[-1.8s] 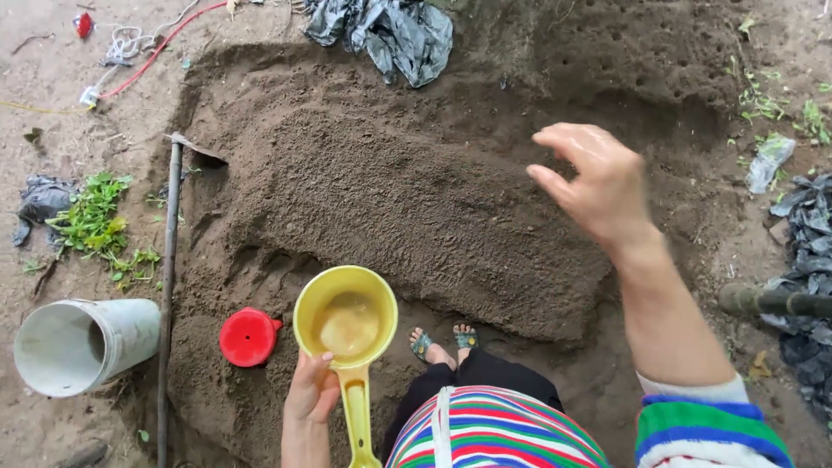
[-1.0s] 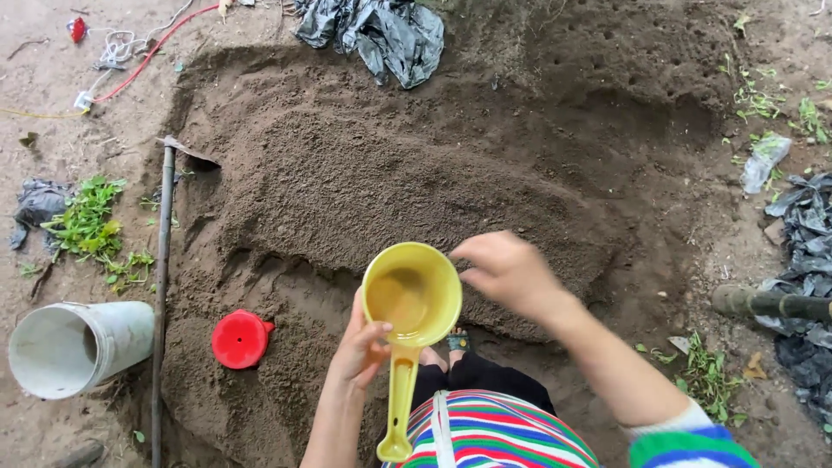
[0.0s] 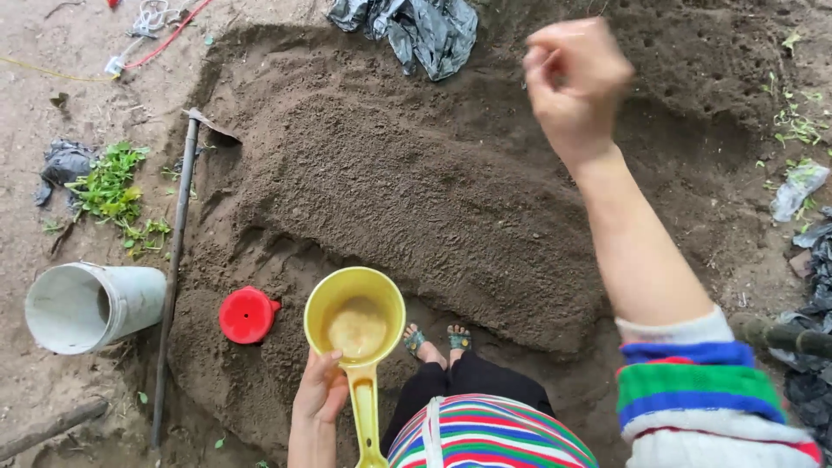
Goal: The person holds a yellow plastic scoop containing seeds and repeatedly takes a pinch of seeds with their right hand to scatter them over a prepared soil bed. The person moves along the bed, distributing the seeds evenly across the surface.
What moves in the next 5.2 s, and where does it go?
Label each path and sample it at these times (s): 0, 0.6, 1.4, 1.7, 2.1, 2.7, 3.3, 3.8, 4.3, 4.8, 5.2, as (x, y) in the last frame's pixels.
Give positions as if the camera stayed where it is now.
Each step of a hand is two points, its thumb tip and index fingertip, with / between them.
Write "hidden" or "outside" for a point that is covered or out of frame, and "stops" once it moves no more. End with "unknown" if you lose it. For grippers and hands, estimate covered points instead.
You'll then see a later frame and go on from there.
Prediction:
yellow plastic scoop: (356, 333) (382, 325) (391, 327) (369, 328) (391, 324) (424, 296) (371, 317) (363, 309) (361, 248) (263, 187) (211, 187)
left hand: (344, 354)/(328, 313) (367, 343)/(353, 300) (379, 348)/(358, 297) (358, 350)/(339, 310) (380, 345)/(360, 299) (412, 311)/(386, 258) (359, 337)/(345, 293) (352, 329)/(338, 287) (337, 262)/(343, 223) (233, 194)/(256, 150) (184, 196)/(196, 165)
right hand: (545, 42)/(532, 50) (464, 175)/(448, 168) (495, 123)/(482, 112) (599, 85)/(588, 92) (483, 214)/(475, 211) (428, 248)/(425, 232) (615, 124)/(602, 127) (610, 203)/(613, 178) (363, 232)/(367, 237) (298, 203)/(305, 208) (311, 21)/(298, 4)

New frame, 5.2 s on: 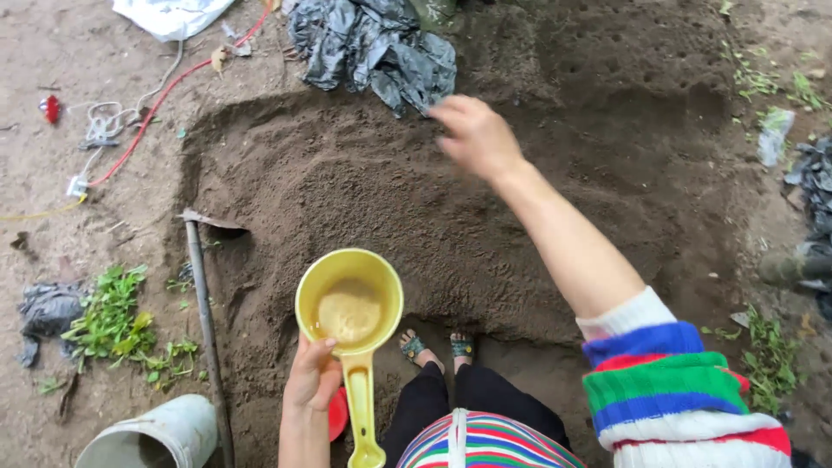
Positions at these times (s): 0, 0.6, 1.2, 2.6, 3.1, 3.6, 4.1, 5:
yellow plastic scoop: (351, 319) (336, 345) (397, 328) (340, 370) (388, 325) (396, 322) (365, 335) (409, 336)
left hand: (339, 341)/(318, 298) (325, 368)/(302, 326) (388, 348)/(359, 300) (332, 395)/(308, 358) (377, 344)/(357, 304) (385, 345)/(361, 299) (356, 357)/(333, 317) (401, 362)/(371, 309)
right hand: (445, 126)/(431, 113) (543, 117)/(544, 93) (434, 247)/(418, 250) (545, 58)/(540, 37) (394, 296)/(382, 301) (513, 170)/(496, 188) (573, 214)/(579, 186) (561, 229)/(551, 241)

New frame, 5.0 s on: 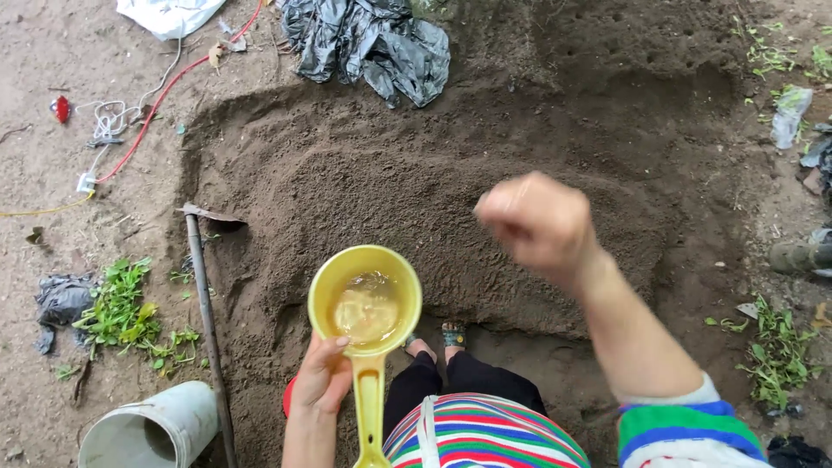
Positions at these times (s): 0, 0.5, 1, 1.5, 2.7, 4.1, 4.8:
yellow plastic scoop: (365, 317) (331, 332) (341, 332) (361, 327) (201, 341) (141, 387) (178, 361)
left hand: (352, 342)/(331, 291) (319, 357)/(303, 315) (324, 356)/(318, 322) (352, 349)/(337, 305) (176, 364)/(174, 326) (117, 416)/(117, 384) (151, 388)/(154, 349)
right hand: (492, 205)/(480, 218) (598, 200)/(617, 156) (603, 229)/(596, 216) (393, 316)/(384, 311) (303, 204)/(288, 189) (60, 249)/(39, 242) (290, 235)/(275, 221)

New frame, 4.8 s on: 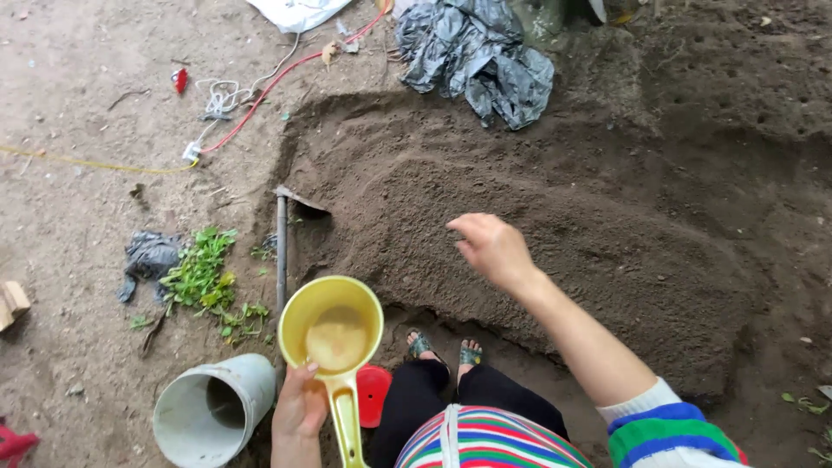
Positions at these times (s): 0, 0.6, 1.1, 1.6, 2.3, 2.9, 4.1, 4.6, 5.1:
yellow plastic scoop: (333, 342) (320, 299) (213, 292) (215, 271) (267, 252) (213, 267) (321, 253) (274, 298) (299, 286)
left hand: (317, 364)/(308, 326) (297, 312)/(293, 273) (189, 311)/(190, 280) (191, 285)/(197, 255) (243, 265)/(248, 223) (190, 281)/(194, 253) (298, 266)/(297, 230) (253, 316)/(246, 291) (279, 301)/(274, 270)
right hand: (456, 242)/(446, 228) (301, 254)/(296, 253) (297, 117)/(289, 96) (264, 156)/(254, 145) (277, 223)/(264, 219) (325, 37)/(317, 11) (303, 163)/(302, 156) outside (495, 6)/(482, 3)

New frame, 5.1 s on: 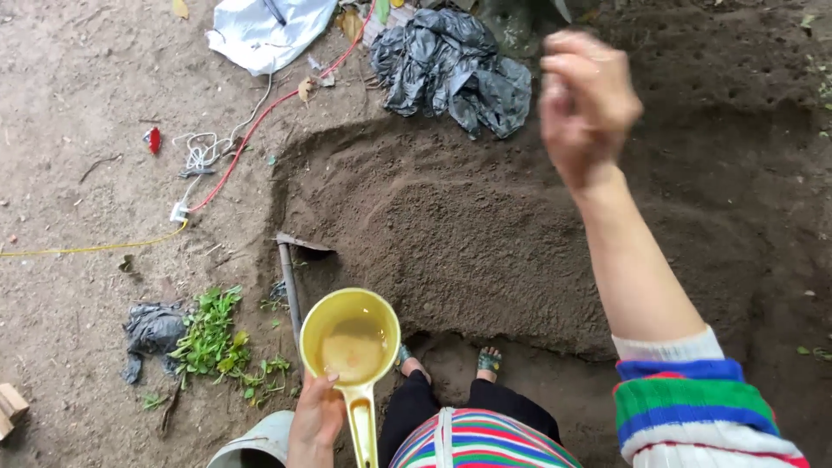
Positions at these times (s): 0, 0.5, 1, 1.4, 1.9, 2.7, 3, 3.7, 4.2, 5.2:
yellow plastic scoop: (352, 352) (409, 317) (387, 342) (357, 348) (411, 329) (414, 347) (406, 355) (506, 287) (563, 292) (554, 325)
left hand: (339, 375)/(320, 339) (397, 338)/(373, 292) (373, 359)/(358, 322) (344, 371)/(329, 338) (400, 348)/(379, 304) (405, 371)/(385, 336) (399, 377)/(382, 345) (493, 310)/(490, 282) (554, 292)/(562, 278) (371, 186)/(375, 184)
right hand: (558, 65)/(545, 64) (403, 321)/(412, 313) (535, 135)/(515, 126) (588, 121)/(578, 97) (455, 273)/(446, 270) (650, 166)/(652, 141) (714, 174)/(710, 162) (488, 384)/(480, 365) (528, 374)/(524, 351) (520, 416)/(517, 386)

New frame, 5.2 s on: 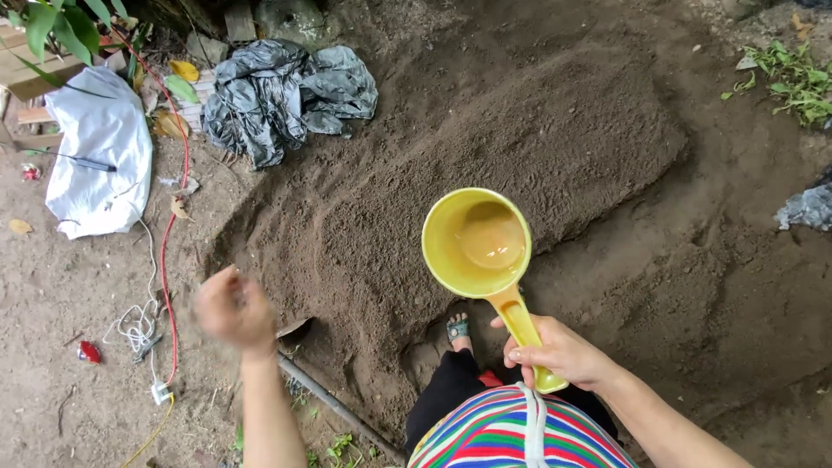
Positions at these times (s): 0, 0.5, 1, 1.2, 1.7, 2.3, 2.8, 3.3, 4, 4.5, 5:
yellow plastic scoop: (484, 257) (482, 279) (478, 283) (493, 276) (519, 266) (497, 285) (520, 286) (547, 277) (529, 293) (517, 302) (575, 302)
left hand: (240, 271)/(239, 268) (343, 292)/(325, 271) (450, 264)/(472, 250) (364, 204)/(372, 195) (306, 275)/(293, 245) (415, 277)/(408, 250) (474, 274)/(499, 252) (294, 268)/(292, 277) (374, 319)/(364, 278) (512, 295)/(519, 297) (419, 209)/(439, 194)
right hand: (507, 354)/(492, 329) (513, 376)/(494, 352) (506, 378)/(487, 352) (519, 377)/(502, 344) (536, 369)/(520, 338) (525, 386)/(504, 353) (536, 390)/(518, 356) (553, 383)/(539, 350) (545, 401)/(531, 364) (530, 409)/(515, 372) (569, 409)/(556, 370)

